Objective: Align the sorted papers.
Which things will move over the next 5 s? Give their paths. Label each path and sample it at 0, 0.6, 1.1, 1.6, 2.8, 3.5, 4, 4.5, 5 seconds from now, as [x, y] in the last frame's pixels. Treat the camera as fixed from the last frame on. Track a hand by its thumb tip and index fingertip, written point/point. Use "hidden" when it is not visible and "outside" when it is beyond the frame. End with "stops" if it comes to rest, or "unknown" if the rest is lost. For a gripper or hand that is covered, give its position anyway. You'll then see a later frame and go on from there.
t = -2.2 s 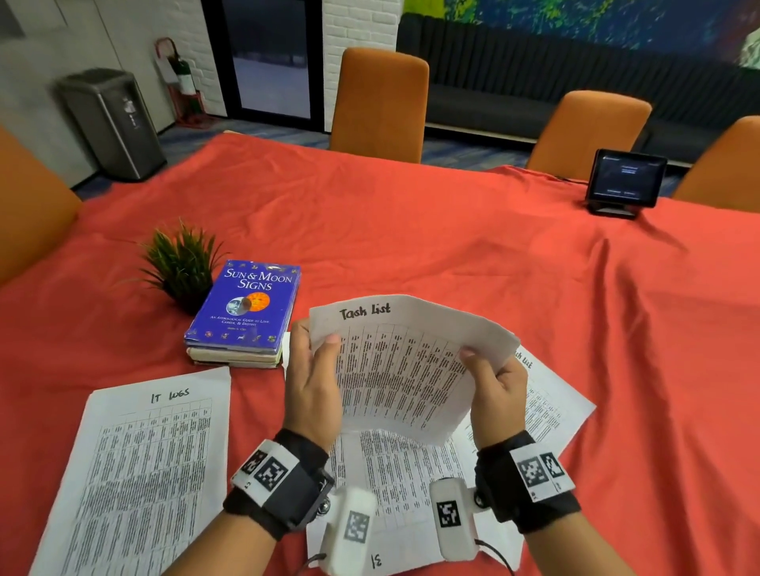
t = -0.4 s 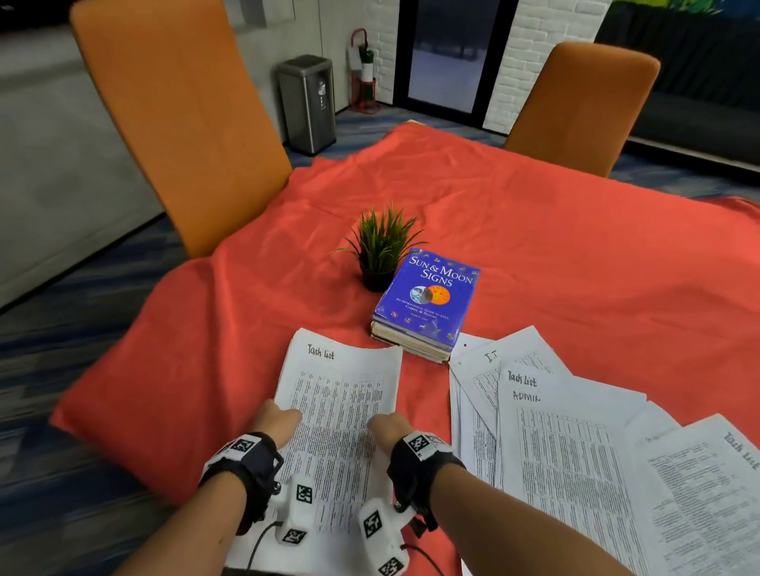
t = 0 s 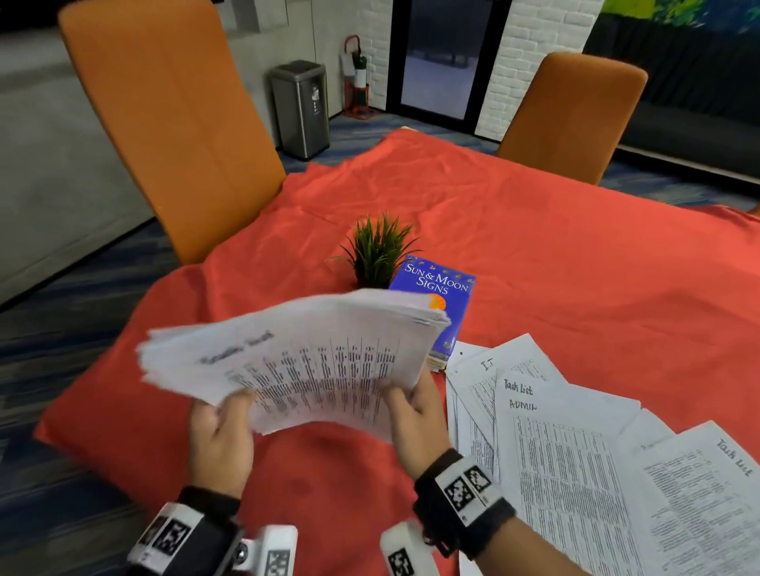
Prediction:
sheaf of papers headed "Task list" in black: [311, 362] [336, 384] [340, 371] [350, 362] [340, 449] stops
sheaf of papers headed "ADMIN": [568, 481] [568, 481] [568, 481] [568, 481] [568, 481] [598, 518] [629, 510] [563, 486] [492, 450]
printed sheet headed "IT": [499, 368] [499, 368] [499, 368] [499, 368] [499, 368] [499, 368] [499, 368] [499, 368] [546, 446]
left hand: [254, 385]/[257, 391] [256, 395]/[259, 382] [271, 380]/[261, 343] [286, 365]/[292, 350] [379, 402]/[380, 399] [500, 487]/[511, 487] [487, 491]/[500, 495] [484, 488]/[495, 479] [446, 470]/[457, 476]
right hand: [381, 383]/[380, 349] [414, 361]/[409, 348] [412, 372]/[416, 338] [413, 369]/[406, 348] [480, 463]/[473, 448] [647, 528]/[641, 533] [686, 534]/[673, 529] [663, 520]/[693, 524] [633, 479]/[660, 475]

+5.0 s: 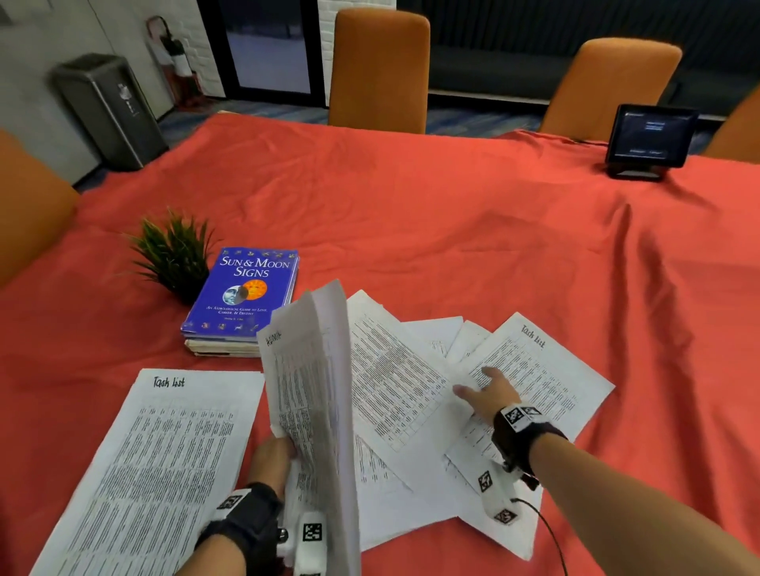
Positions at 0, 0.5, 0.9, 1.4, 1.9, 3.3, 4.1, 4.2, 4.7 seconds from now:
sheaf of papers headed "ADMIN": [309, 416] [322, 426] [362, 421] [365, 343] [372, 354] [188, 441] [149, 494] [148, 495] [156, 482]
paper headed "Task List" in brown: hidden hidden hidden [337, 467] [337, 467] [337, 467] [337, 467] [337, 467] [329, 452]
printed sheet headed "IT": [398, 386] [381, 411] hidden hidden hidden hidden hidden hidden hidden
left hand: [291, 449]/[304, 450] [295, 439]/[305, 435] [308, 437]/[308, 429] [306, 339]/[305, 339] [308, 348]/[309, 337] [107, 410]/[126, 401] [71, 476]/[85, 472] [72, 476]/[88, 473] [106, 476]/[99, 462]
right hand: [454, 388]/[481, 374] [443, 473]/[445, 466] [396, 389]/[403, 395] [413, 360]/[410, 349] [421, 340]/[427, 313] [377, 390]/[370, 384] [385, 469]/[411, 442] [377, 476]/[409, 442] [403, 459]/[404, 462]

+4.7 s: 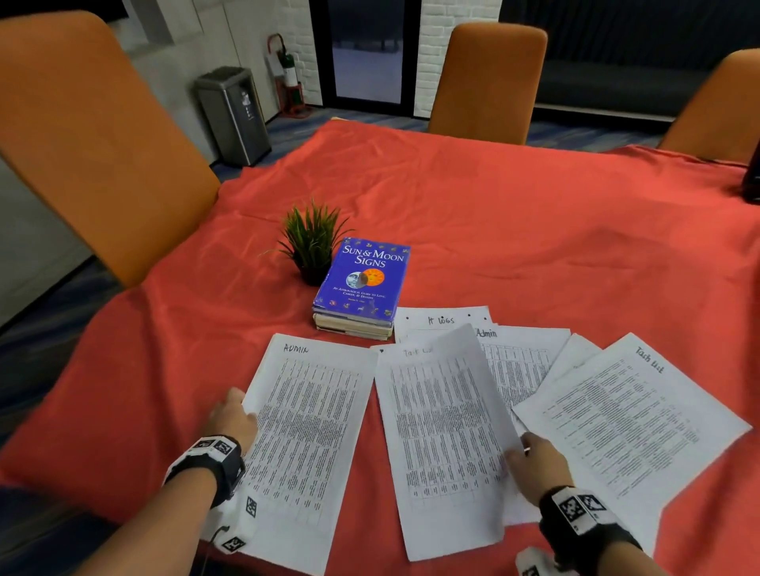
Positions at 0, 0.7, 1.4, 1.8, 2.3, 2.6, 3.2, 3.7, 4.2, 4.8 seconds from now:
paper headed "Task List" in brown: [442, 433] [490, 403] [451, 418] [451, 418] [460, 418] [489, 415] [529, 375] [528, 341] [538, 331] [521, 361]
printed sheets headed "Task list" in black: [627, 422] [627, 422] [610, 433] [597, 449] [604, 418] [582, 434] hidden hidden hidden hidden
left hand: [249, 416]/[244, 404] [437, 408]/[441, 400] [410, 431]/[411, 420] [411, 429]/[413, 419] [418, 425]/[426, 419] [446, 422]/[449, 412] [464, 386]/[452, 357] [468, 348]/[478, 323] [473, 317]/[466, 285] [463, 372]/[455, 351]
right hand: [512, 454]/[513, 458] [570, 437]/[577, 438] [700, 475]/[691, 481] [660, 480]/[668, 485] [679, 448]/[673, 430] [607, 443]/[593, 420] [596, 399]/[588, 385] [603, 374]/[604, 347] [624, 353]/[626, 332] [582, 395]/[578, 372]

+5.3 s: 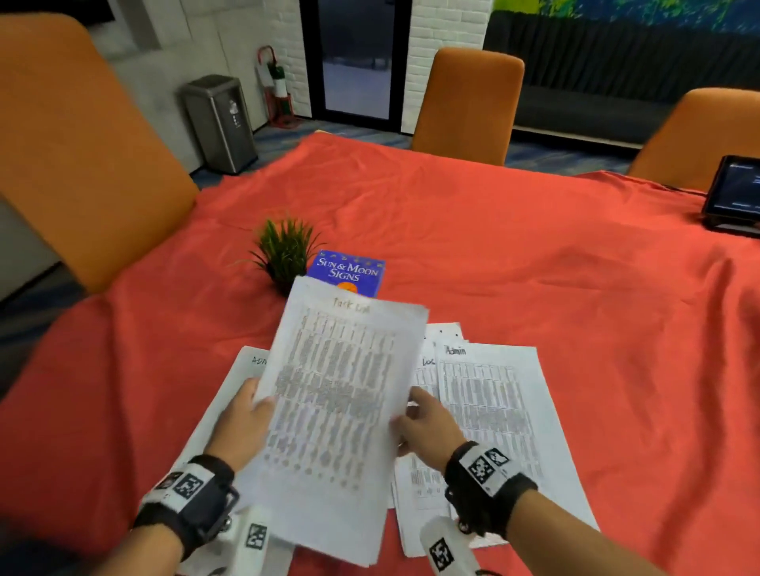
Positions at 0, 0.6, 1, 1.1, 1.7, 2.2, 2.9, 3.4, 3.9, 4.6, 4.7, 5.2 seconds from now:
paper headed "Task List" in brown: [335, 410] [262, 454] [267, 456] [268, 455] [249, 442] stops
papers headed "Admin": [505, 416] [505, 416] [505, 416] [505, 416] [505, 416] [485, 429] [480, 426] [478, 418] [496, 429] [495, 451] [495, 450] [485, 418]
sheet headed "IT Log": [422, 475] [422, 475] [422, 475] [422, 475] [422, 475] [422, 475] [469, 382] [481, 373] [483, 367] [475, 379] [478, 379] hidden
left hand: [270, 398]/[279, 390] [189, 442]/[202, 431] [204, 444]/[202, 422] [205, 444]/[207, 421] [315, 412]/[323, 404] [407, 445]/[392, 428] [429, 441]/[424, 431] [436, 449]/[437, 438] [437, 414]/[436, 431] [420, 419]/[402, 406] [426, 420]/[422, 417] [449, 399]/[447, 387]
right hand: [399, 420]/[389, 402] [317, 461]/[310, 467] [311, 443]/[335, 412] [297, 442]/[325, 413] [428, 417]/[442, 394] [551, 466]/[557, 464] [538, 461]/[535, 456] [524, 443]/[528, 442] [542, 435]/[541, 432] [546, 446]/[543, 442] [544, 447]/[542, 443] [531, 393]/[532, 373]

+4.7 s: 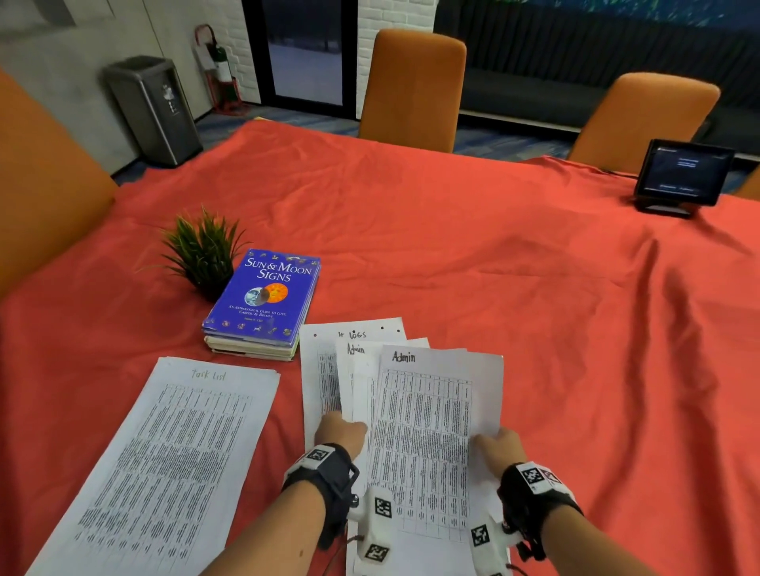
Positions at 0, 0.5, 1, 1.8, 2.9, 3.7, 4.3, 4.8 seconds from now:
papers headed "Admin": [433, 449] [417, 420] [403, 362] [418, 355] [390, 452] [413, 349] [414, 366] [410, 362]
left hand: [359, 426]/[357, 422] [374, 406]/[374, 392] [340, 353]/[322, 318] [326, 357]/[326, 353] [327, 456]/[340, 462] [345, 386]/[354, 371] [342, 358]/[348, 347] [339, 377]/[345, 377]
right hand: [480, 441]/[479, 437] [462, 390]/[464, 369] [454, 358]/[464, 337] [474, 360]/[469, 351] [457, 446]/[450, 432] [467, 341]/[462, 329] [483, 372]/[476, 364] [466, 388]/[458, 376]

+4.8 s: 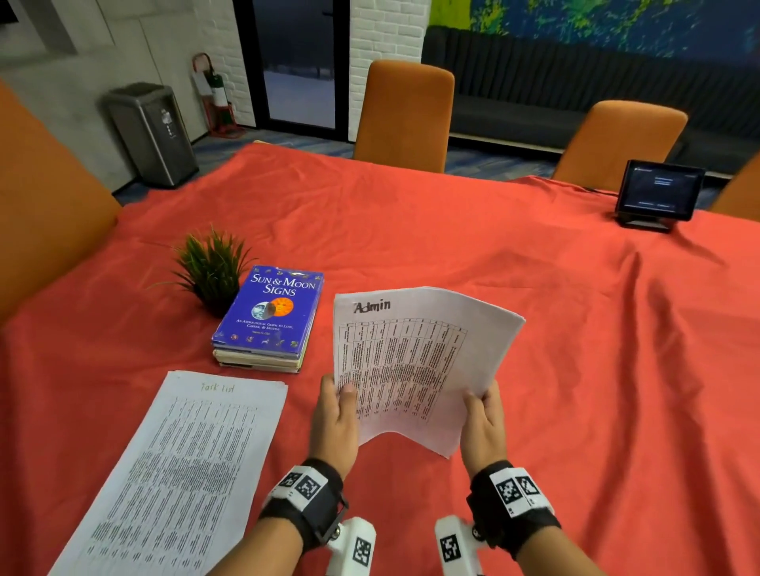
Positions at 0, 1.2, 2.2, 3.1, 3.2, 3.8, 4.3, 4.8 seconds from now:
papers headed "Admin": [416, 368] [196, 477] [164, 422] [410, 416] [413, 415] [412, 414] [413, 415] [420, 414]
left hand: [350, 383]/[356, 382] [141, 467]/[123, 453] [93, 400]/[113, 375] [330, 363]/[335, 333] [332, 361]/[341, 341] [330, 366]/[341, 349] [333, 373]/[330, 347] [371, 344]/[382, 354]
right hand: [469, 391]/[462, 379] [249, 465]/[278, 450] [227, 419]/[233, 399] [503, 393]/[490, 389] [508, 385]/[492, 391] [515, 392]/[505, 386] [506, 390]/[494, 392] [501, 386]/[490, 377]

